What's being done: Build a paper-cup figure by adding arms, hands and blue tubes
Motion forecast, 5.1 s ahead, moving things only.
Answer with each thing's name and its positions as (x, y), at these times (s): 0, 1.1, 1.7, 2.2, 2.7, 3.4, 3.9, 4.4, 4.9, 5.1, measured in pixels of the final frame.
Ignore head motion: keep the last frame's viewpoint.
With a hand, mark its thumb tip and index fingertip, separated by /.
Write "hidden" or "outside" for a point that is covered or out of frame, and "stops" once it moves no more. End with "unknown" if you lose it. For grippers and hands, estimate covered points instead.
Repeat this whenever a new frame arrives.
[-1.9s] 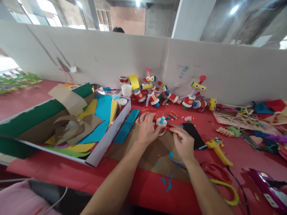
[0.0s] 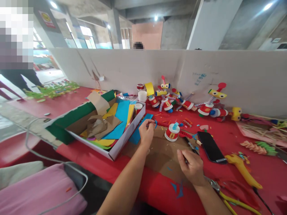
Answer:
narrow blue paper strip: (138, 131) (138, 131) (145, 123) (146, 123) (143, 119) (141, 156) (124, 148) (111, 133) (104, 125) (105, 121)
wide blue paper strip: (120, 118) (120, 118) (120, 118) (120, 118) (120, 118) (120, 118) (120, 118) (119, 108) (119, 105) (119, 104)
stack of colored paper sheets: (112, 125) (112, 125) (112, 125) (112, 125) (112, 125) (112, 125) (115, 121) (114, 116) (111, 114) (109, 116)
left hand: (151, 124)/(154, 123) (168, 147)/(169, 150) (143, 131)/(143, 126) (145, 131)/(143, 128) (142, 127)/(141, 127) (145, 149)/(147, 151) (115, 141)/(124, 136) (105, 126)/(110, 123) (99, 123)/(107, 120) (98, 123)/(106, 120)
right hand: (178, 152)/(181, 162) (172, 149)/(170, 150) (180, 149)/(179, 156) (173, 150)/(172, 150) (174, 150)/(176, 159) (155, 142)/(155, 151) (146, 137)/(147, 140) (140, 126)/(146, 129) (116, 120)/(117, 116) (115, 121)/(116, 117)

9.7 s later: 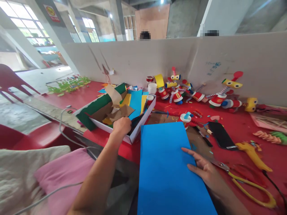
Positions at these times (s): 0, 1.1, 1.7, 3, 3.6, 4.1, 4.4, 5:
large blue paper sheet: (170, 172) (178, 180) (155, 171) (171, 169) (170, 161) (170, 158) (170, 154) (172, 150)
black pen: (204, 137) (204, 137) (204, 137) (204, 137) (204, 137) (204, 137) (206, 135) (265, 164)
left hand: (130, 126)/(131, 127) (158, 167)/(153, 160) (152, 188)/(146, 184) (167, 181)/(159, 174) (170, 178)/(159, 168) (172, 179)/(163, 176) (169, 172)/(166, 175) (186, 183)/(187, 182)
right hand: (187, 161)/(181, 147) (212, 195)/(201, 169) (254, 184)/(240, 167) (247, 178)/(230, 164) (258, 183)/(240, 166) (219, 151)/(214, 146) (213, 141)/(208, 133) outside

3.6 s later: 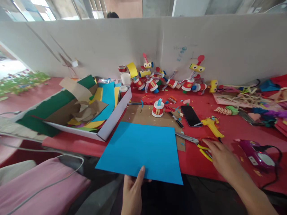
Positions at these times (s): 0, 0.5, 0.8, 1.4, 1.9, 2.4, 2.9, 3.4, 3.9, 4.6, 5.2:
large blue paper sheet: (143, 151) (142, 148) (142, 144) (142, 140) (141, 139) (142, 137) (143, 134) stops
wide blue paper strip: (108, 101) (108, 101) (108, 101) (108, 101) (108, 101) (108, 101) (108, 101) (108, 96) (125, 110) (159, 139) (156, 163)
black pen: (177, 121) (177, 121) (178, 119) (214, 134) (201, 147) (215, 150) (210, 145) (188, 163) (189, 166) (185, 182) (186, 180)
left hand: (143, 167)/(135, 159) (144, 167)/(139, 166) (143, 162)/(141, 165) (155, 167)/(157, 166) (163, 156)/(161, 140) (163, 151)/(162, 137) (136, 128)/(137, 122) (118, 108)/(113, 107) unknown
right hand: (214, 150)/(203, 140) (186, 132)/(183, 128) (182, 123)/(179, 118) (231, 133)/(232, 139) (195, 144)/(197, 138) (199, 140)/(202, 137) (202, 140)/(202, 129) (181, 154)/(180, 152) (182, 155)/(181, 153) (176, 180)/(166, 169) (175, 180)/(162, 170)

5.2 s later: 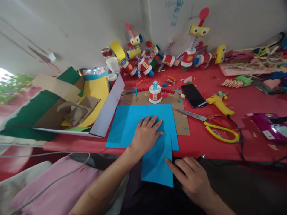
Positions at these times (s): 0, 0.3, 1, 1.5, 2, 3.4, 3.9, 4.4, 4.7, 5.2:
wide blue paper strip: (158, 152) (161, 151) (157, 149) (154, 148) stops
black pen: (191, 165) (193, 167) (187, 166) (184, 165) (183, 165) (184, 164) (215, 151) (183, 109) (175, 107) (174, 108)
left hand: (161, 132)/(162, 121) (162, 128)/(161, 118) (156, 123)/(157, 116) (154, 122)/(155, 116) (153, 122)/(155, 116) (158, 123)/(157, 114) (158, 124)/(158, 114) (161, 126)/(161, 115) stops
right hand: (179, 168)/(165, 159) (183, 168)/(170, 158) (176, 165)/(165, 156) (172, 165)/(161, 156) (171, 165)/(161, 156) (170, 165)/(160, 156) (216, 141)/(202, 122) (174, 108)/(175, 106) (169, 105)/(168, 105) (168, 106)/(166, 106)

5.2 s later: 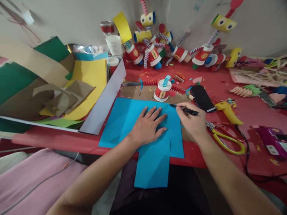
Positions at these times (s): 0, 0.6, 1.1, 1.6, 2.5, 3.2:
black pen: (185, 110) (186, 121) (187, 139) (188, 158) (189, 173) (233, 206)
left hand: (167, 129)/(167, 115) (167, 130)/(167, 115) (167, 130)/(167, 115) (167, 131)/(167, 115) (168, 147)/(167, 114) (166, 146)/(168, 117)
right hand: (178, 107)/(176, 107) (178, 118)/(176, 118) (179, 135)/(176, 133) (179, 152)/(177, 148) (180, 166)/(178, 163) (211, 184)/(206, 179)

